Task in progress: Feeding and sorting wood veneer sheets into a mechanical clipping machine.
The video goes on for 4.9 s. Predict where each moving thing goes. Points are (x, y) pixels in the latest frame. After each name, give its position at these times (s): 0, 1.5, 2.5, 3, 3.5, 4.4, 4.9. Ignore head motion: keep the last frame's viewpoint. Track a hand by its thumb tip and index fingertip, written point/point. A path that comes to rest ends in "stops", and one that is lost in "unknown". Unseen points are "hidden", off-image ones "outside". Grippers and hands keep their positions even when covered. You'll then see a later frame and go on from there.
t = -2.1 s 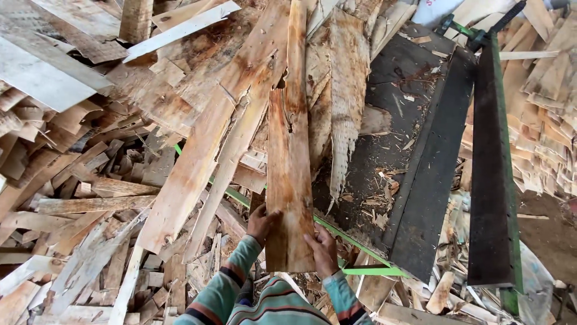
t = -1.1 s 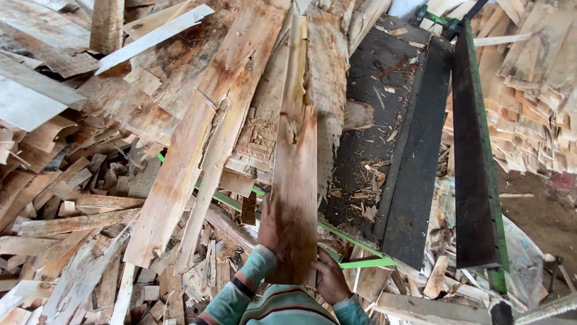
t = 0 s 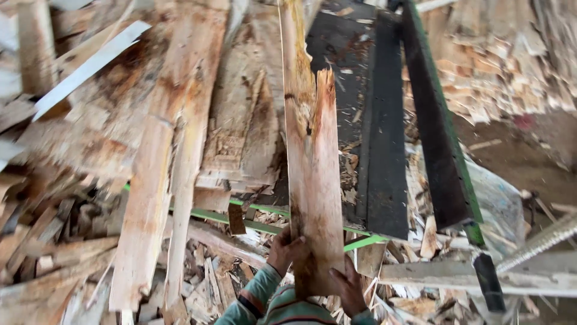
long notched reddish veneer sheet: (311, 135) (400, 268) (405, 255) (404, 256) (385, 244) (389, 219) (373, 210)
green and black clipper blade lever: (439, 126) (461, 169) (456, 159) (439, 154) (447, 140) stops
left hand: (303, 237)/(303, 226) outside outside outside outside/(377, 319) (332, 295)/(332, 285) (330, 236)/(335, 235)
right hand: (333, 272)/(339, 252) (470, 250)/(478, 243) (474, 243)/(480, 233) (445, 242)/(454, 238) outside/(452, 323) (428, 219)/(420, 210) (403, 219)/(410, 208)

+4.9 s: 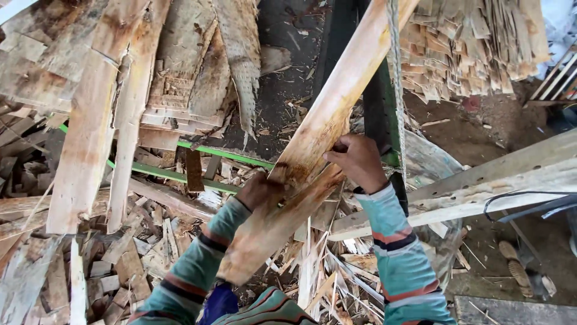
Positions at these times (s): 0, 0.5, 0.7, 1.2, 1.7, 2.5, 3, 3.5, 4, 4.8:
long notched reddish veneer sheet: (308, 158) (292, 163) (273, 161) (215, 124) (138, 118) outside hidden hidden hidden hidden
pale ragged tapered veneer sheet: (239, 47) (239, 47) (239, 47) (239, 47) (239, 47) (239, 47) (239, 47) (239, 47) (237, 32) (302, 116)
small veneer splinter: hidden (314, 161) (361, 148) hidden hidden hidden hidden hidden hidden hidden
left hand: (273, 186)/(277, 186) (272, 193)/(277, 191) (258, 177)/(264, 174) (211, 137)/(212, 134) (119, 139)/(116, 127) (155, 216)/(156, 212) (188, 180)/(185, 176) (189, 184)/(184, 175) (213, 186)/(217, 184) (286, 163)/(286, 161)
right hand: (325, 156)/(334, 148) (311, 146)/(314, 146) (334, 144)/(341, 141) unknown

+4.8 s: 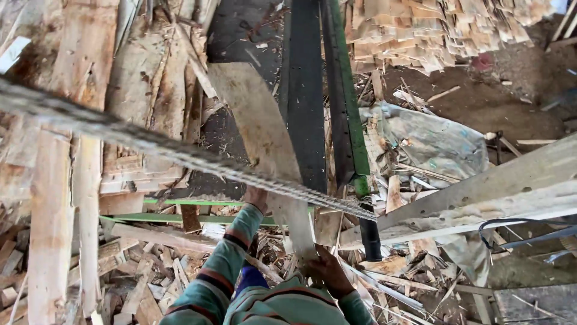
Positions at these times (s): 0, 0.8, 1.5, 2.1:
pale ragged tapered veneer sheet: (263, 135) (306, 113) (303, 105) (303, 105)
left hand: (266, 182)/(267, 178) (299, 184)/(298, 180) (304, 167)/(299, 165) (301, 163)/(298, 162)
right hand: (310, 264)/(309, 247) (316, 247)/(316, 244) (357, 226)/(361, 216) (365, 218)/(365, 207)

